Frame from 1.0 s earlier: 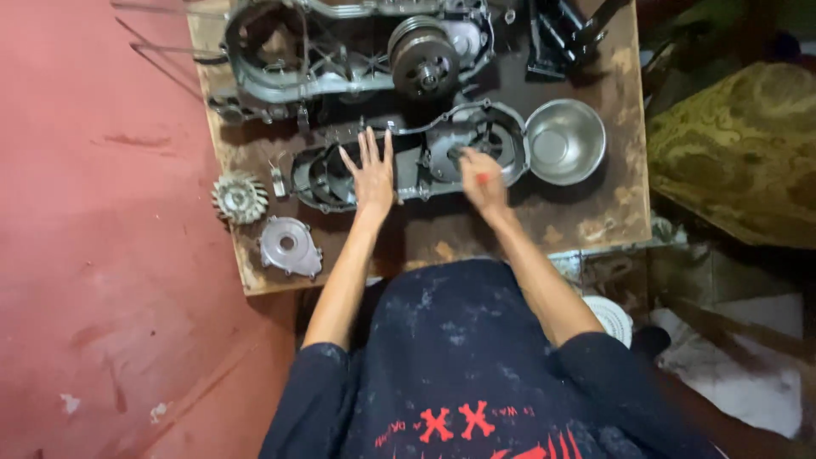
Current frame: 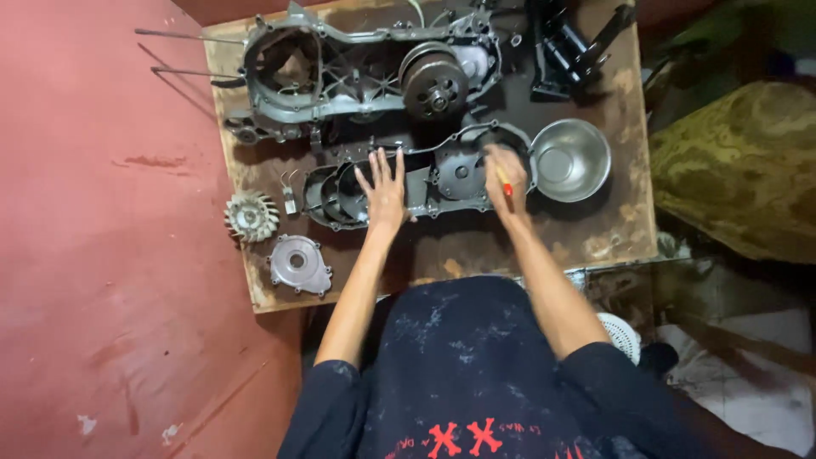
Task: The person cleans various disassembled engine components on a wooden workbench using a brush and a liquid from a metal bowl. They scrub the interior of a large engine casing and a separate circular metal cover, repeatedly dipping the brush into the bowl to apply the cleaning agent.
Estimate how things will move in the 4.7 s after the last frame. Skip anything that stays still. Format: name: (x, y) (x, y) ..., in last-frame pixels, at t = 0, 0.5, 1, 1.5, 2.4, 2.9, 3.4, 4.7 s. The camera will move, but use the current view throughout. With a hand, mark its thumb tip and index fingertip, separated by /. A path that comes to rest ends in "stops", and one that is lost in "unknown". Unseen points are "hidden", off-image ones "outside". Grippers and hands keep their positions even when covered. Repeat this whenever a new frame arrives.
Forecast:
yellow paintbrush with red-tipped handle: (501, 175) (476, 187) (472, 196) (483, 200) (492, 202) (504, 186) (485, 198) (396, 209)
left hand: (414, 219)/(398, 149) (414, 218)/(397, 149) (417, 220)/(399, 150) (418, 222)/(400, 151) (417, 224)/(399, 153) (420, 222)/(403, 152) (399, 226)/(378, 156) (389, 221)/(361, 157)
right hand: (474, 169)/(472, 163) (456, 189)/(445, 177) (463, 187)/(452, 184) (483, 197)/(471, 187) (493, 191)/(487, 187) (500, 177)/(492, 172) (479, 181)/(473, 177) (398, 203)/(400, 202)

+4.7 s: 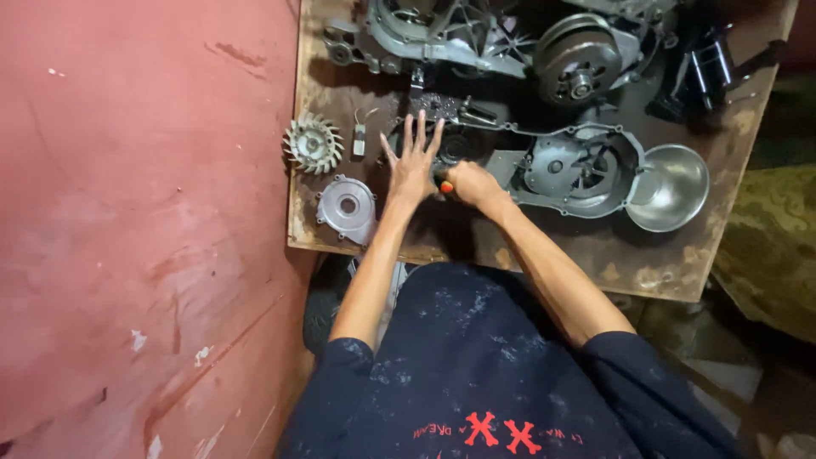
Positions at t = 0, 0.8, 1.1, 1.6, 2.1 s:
yellow paintbrush with red-tipped handle: (446, 182) (468, 154) (481, 152) (492, 191) (489, 195)
right hand: (449, 177)/(452, 176) (446, 151)/(444, 145) (460, 139)/(457, 135) (501, 187)/(489, 164) (498, 193)/(484, 168)

